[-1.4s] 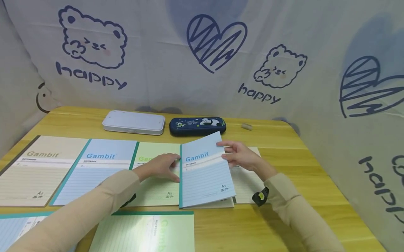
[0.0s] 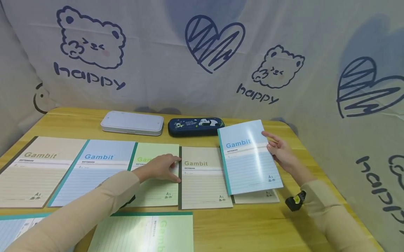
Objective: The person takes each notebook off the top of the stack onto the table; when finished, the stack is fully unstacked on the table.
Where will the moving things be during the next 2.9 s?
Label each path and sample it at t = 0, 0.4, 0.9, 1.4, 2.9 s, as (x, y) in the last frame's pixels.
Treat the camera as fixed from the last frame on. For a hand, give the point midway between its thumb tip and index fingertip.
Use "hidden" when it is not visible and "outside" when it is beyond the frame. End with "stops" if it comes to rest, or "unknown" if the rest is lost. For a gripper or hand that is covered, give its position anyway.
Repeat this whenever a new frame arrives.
light blue Gambit notebook with teal spine: (249, 157) (270, 153) (291, 156) (294, 165) hidden
right hand: (259, 137) (279, 134) (295, 136) (298, 146) unknown

